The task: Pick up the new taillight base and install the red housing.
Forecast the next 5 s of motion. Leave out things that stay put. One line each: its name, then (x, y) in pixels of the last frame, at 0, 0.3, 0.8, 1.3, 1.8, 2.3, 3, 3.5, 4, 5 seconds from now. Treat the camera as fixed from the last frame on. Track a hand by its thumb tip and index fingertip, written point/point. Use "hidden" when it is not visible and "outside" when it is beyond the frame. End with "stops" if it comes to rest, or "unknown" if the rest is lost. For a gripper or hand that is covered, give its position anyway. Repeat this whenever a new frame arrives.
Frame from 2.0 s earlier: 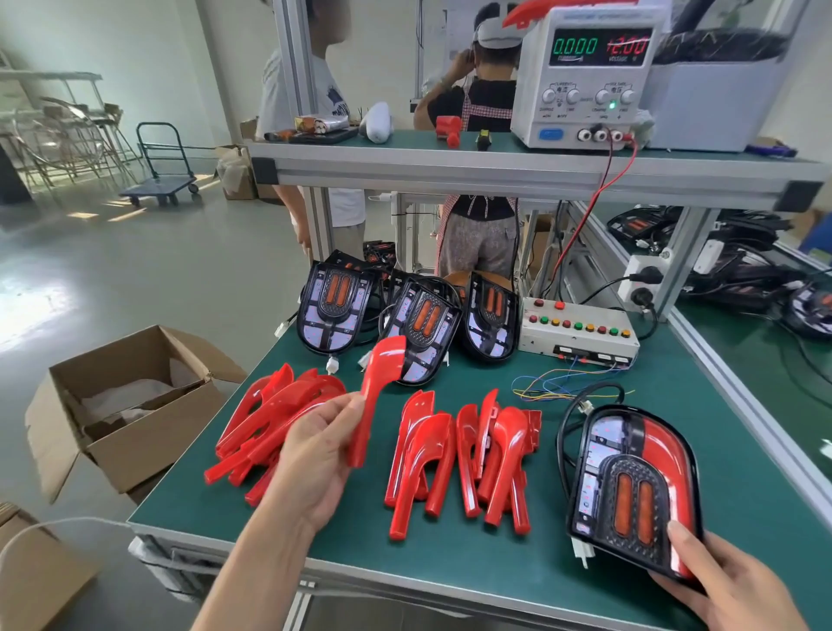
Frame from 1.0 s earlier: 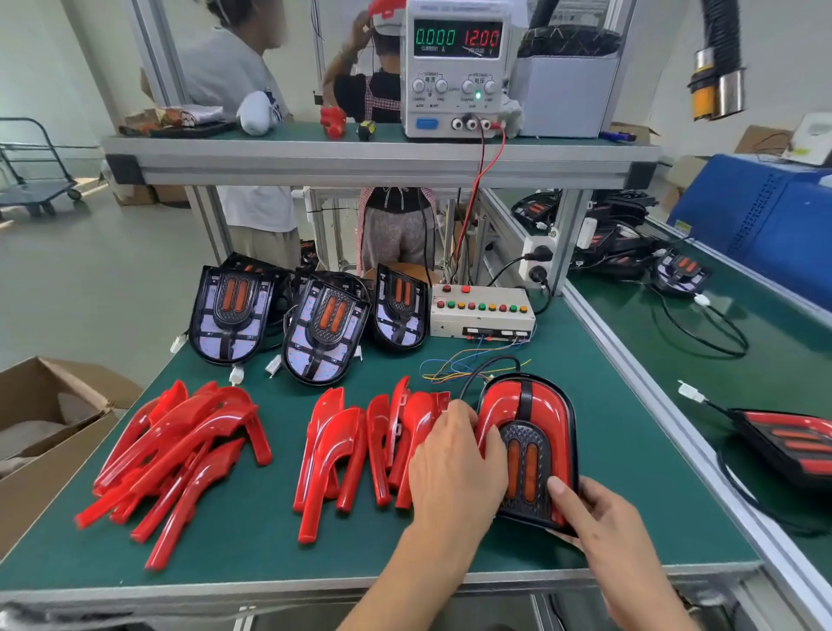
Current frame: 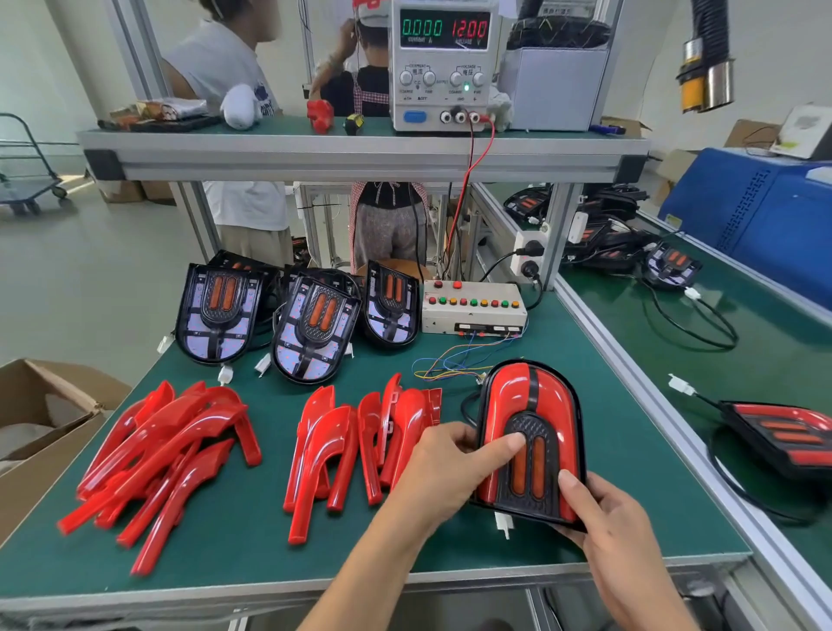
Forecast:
left hand: (525, 436)/(494, 454) (521, 428)/(515, 438) (504, 427)/(505, 430) (511, 440)/(512, 441) (510, 435)/(513, 440) (506, 437)/(508, 441) (503, 466)/(505, 447) stops
right hand: (557, 483)/(538, 469) (559, 484)/(542, 469) (563, 451)/(578, 410) (488, 377)/(499, 371) (485, 377)/(503, 371) (517, 389)/(506, 364) (517, 387)/(507, 363) (518, 389)/(508, 363) (514, 387)/(504, 365) (519, 371)/(515, 355)

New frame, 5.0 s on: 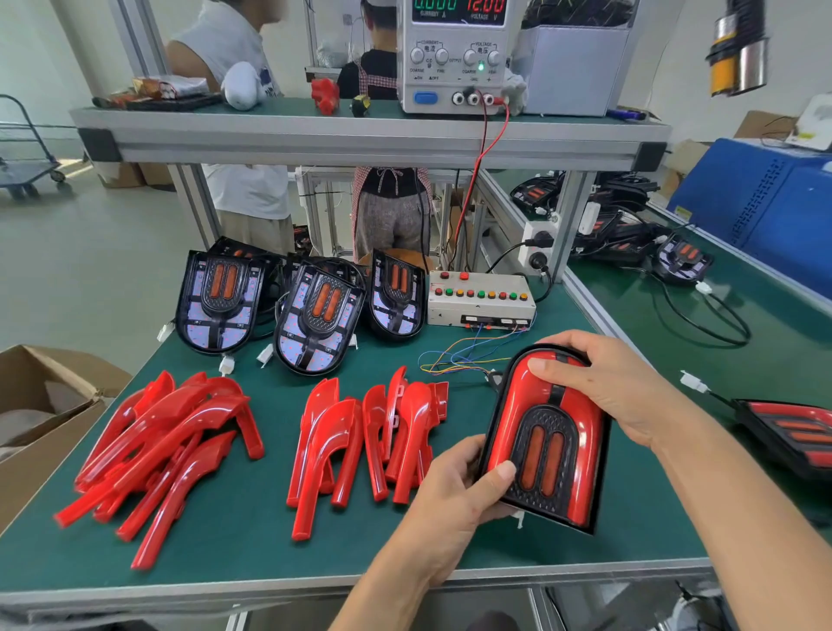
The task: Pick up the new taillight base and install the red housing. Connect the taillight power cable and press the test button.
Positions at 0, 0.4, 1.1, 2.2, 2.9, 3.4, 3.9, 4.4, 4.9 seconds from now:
black taillight base with cable: (547, 440) (545, 442) (546, 440) (624, 462) (609, 487) stops
curved red housing piece: (515, 406) (513, 408) (512, 404) (616, 426) (571, 460) stops
white test connector with colored wires: (494, 377) (494, 377) (494, 377) (494, 377) (494, 377) (497, 375) (498, 374) (511, 349) (513, 360)
left hand: (511, 465)/(516, 446) (510, 472)/(510, 448) (508, 467)/(515, 447) (501, 433)/(503, 436) (483, 397)/(498, 390) (510, 358)/(510, 338) (491, 373)/(492, 368) (503, 345)/(517, 338) (507, 368)/(520, 350)
right hand: (534, 367)/(528, 350) (532, 356)/(521, 352) (564, 351)/(533, 366) (649, 421)/(616, 421) (606, 411)/(623, 383) (526, 385)/(527, 386) (537, 355)/(541, 359) (530, 359)/(530, 368) (529, 362)/(530, 377)

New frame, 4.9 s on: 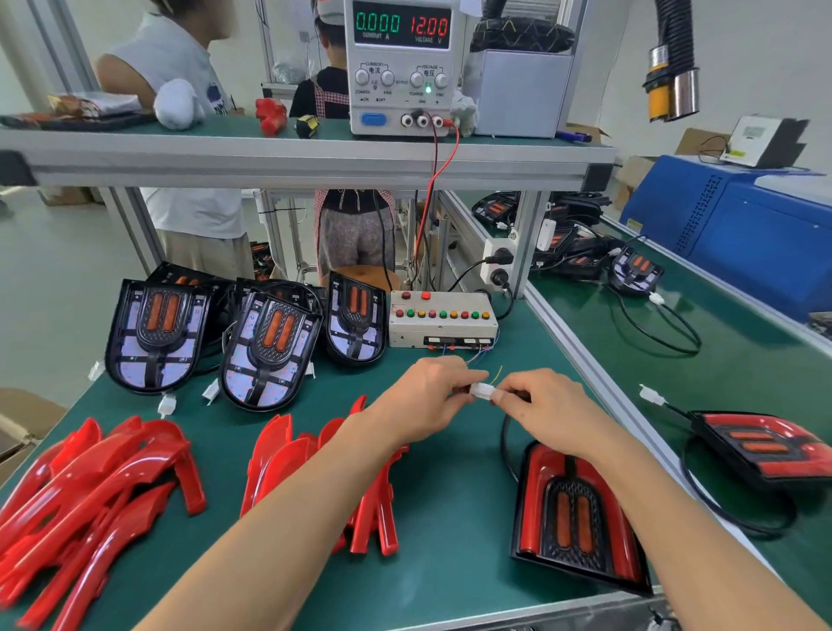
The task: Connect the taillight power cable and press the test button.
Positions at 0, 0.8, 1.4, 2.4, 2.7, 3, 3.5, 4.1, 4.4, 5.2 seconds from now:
white test connector with colored wires: (473, 389) (474, 392) (464, 393) (474, 423) stops
left hand: (468, 395)/(481, 375) (476, 394)/(474, 395) (461, 399)/(461, 389) (423, 342)/(409, 313) (419, 341)/(408, 316) (411, 343)/(406, 316) (407, 344)/(403, 324) (416, 345)/(420, 314) stops
right hand: (490, 388)/(492, 403) (489, 385)/(495, 411) (525, 376)/(524, 348) (612, 501)/(600, 508) (621, 504)/(598, 512) (623, 504)/(594, 510) (633, 516)/(598, 524) (632, 516)/(593, 512) (631, 515)/(594, 512) (632, 519)/(598, 517)

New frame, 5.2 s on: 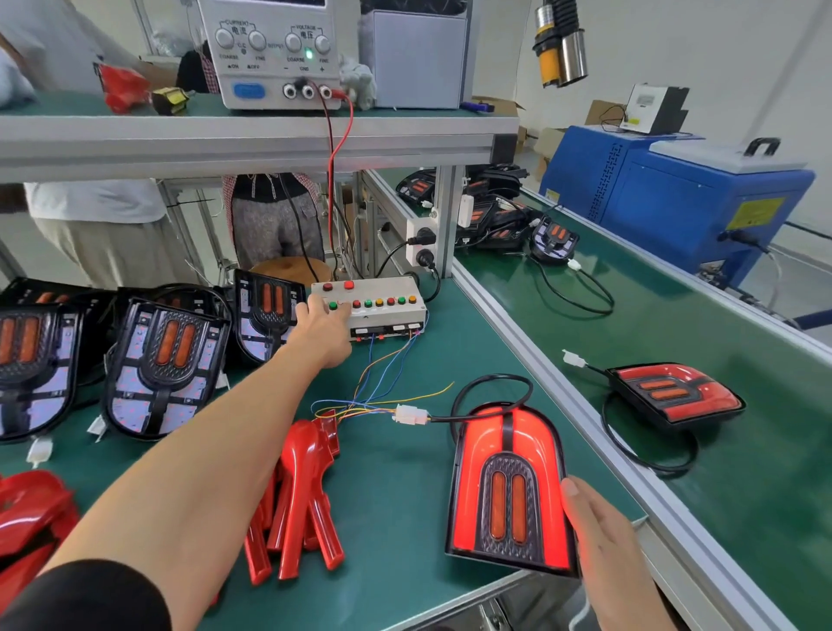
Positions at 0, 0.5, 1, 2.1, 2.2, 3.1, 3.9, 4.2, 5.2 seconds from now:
white test connector with colored wires: (403, 414) (403, 414) (403, 414) (403, 414) (403, 414) (403, 414) (422, 386) (419, 403) (402, 412)
left hand: (335, 337)/(342, 302) (334, 337)/(344, 301) (372, 335)/(380, 304) (377, 336)/(399, 296) (377, 336)/(398, 296) (419, 366)/(418, 368) (429, 389)/(411, 387) (429, 411)/(407, 397) (404, 410)/(393, 408)
right hand: (559, 485)/(529, 489) (559, 484)/(533, 484) (560, 486)/(526, 484) (557, 487)/(525, 486) (559, 486)/(525, 485) (552, 467)/(517, 484) (425, 393)/(441, 389) (425, 411)/(453, 410) (445, 419)/(480, 424)

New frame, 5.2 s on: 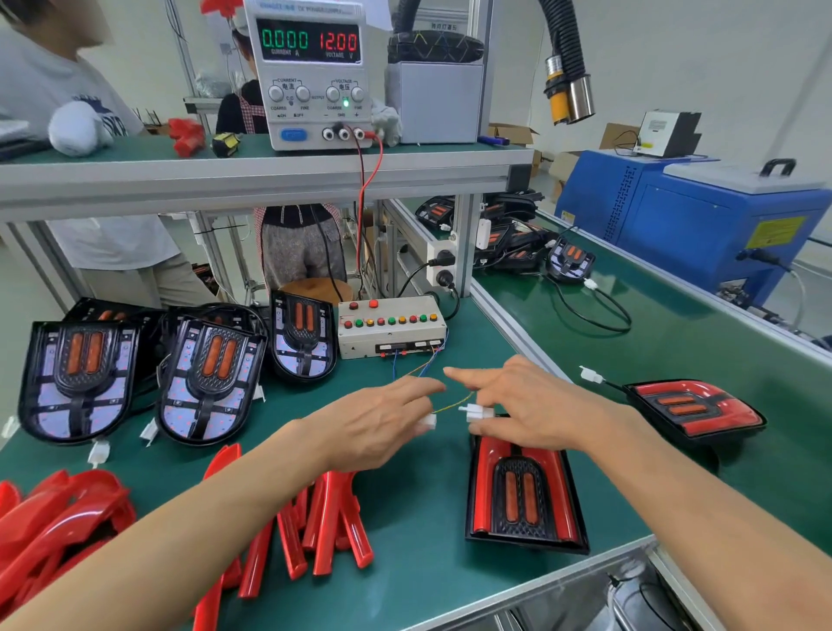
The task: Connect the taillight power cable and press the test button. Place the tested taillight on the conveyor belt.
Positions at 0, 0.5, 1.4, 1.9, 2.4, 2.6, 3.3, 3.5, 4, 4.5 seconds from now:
black taillight base with cable: (523, 492) (523, 492) (544, 473) (724, 442) outside (798, 512) (730, 490) (713, 484) hidden hidden
curved red housing piece: (485, 472) (485, 472) (504, 456) (687, 398) (819, 491) (777, 484) (725, 469) (712, 466) hidden hidden
white test connector with colored wires: (426, 422) (434, 454) (440, 448) stops
left hand: (429, 419)/(418, 417) (429, 455)/(424, 441) (496, 479)/(495, 508) (538, 500)/(558, 500) (546, 546)/(568, 548) (546, 547)/(565, 551) unknown
right hand: (467, 428)/(500, 433) (590, 434)/(606, 452) (583, 465)/(538, 483) (697, 501)/(716, 486) outside/(820, 538) outside/(806, 528) unknown

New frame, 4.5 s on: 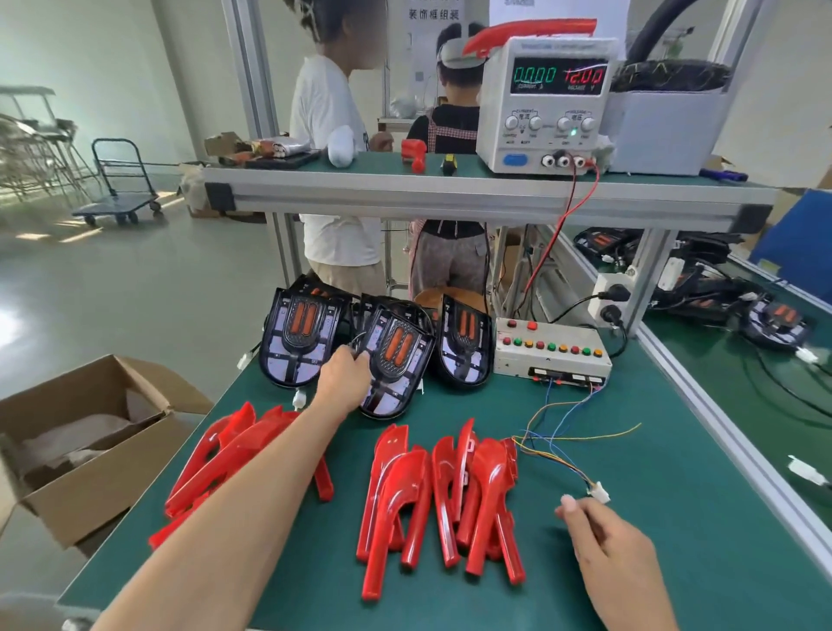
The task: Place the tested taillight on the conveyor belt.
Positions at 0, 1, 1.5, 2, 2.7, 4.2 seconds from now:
black taillight base with cable: (394, 360) (370, 310) (450, 336) (546, 334) (683, 309) (602, 442)
left hand: (363, 352)/(358, 363) (330, 317)/(344, 340) (402, 344)/(423, 357) (463, 451)/(428, 383) (417, 417)/(421, 401) (528, 402)/(569, 418)
right hand: (560, 504)/(552, 517) (558, 497)/(552, 495) (498, 328)/(453, 326) (602, 335)/(544, 307) (722, 315)/(650, 294) (674, 475)/(605, 474)

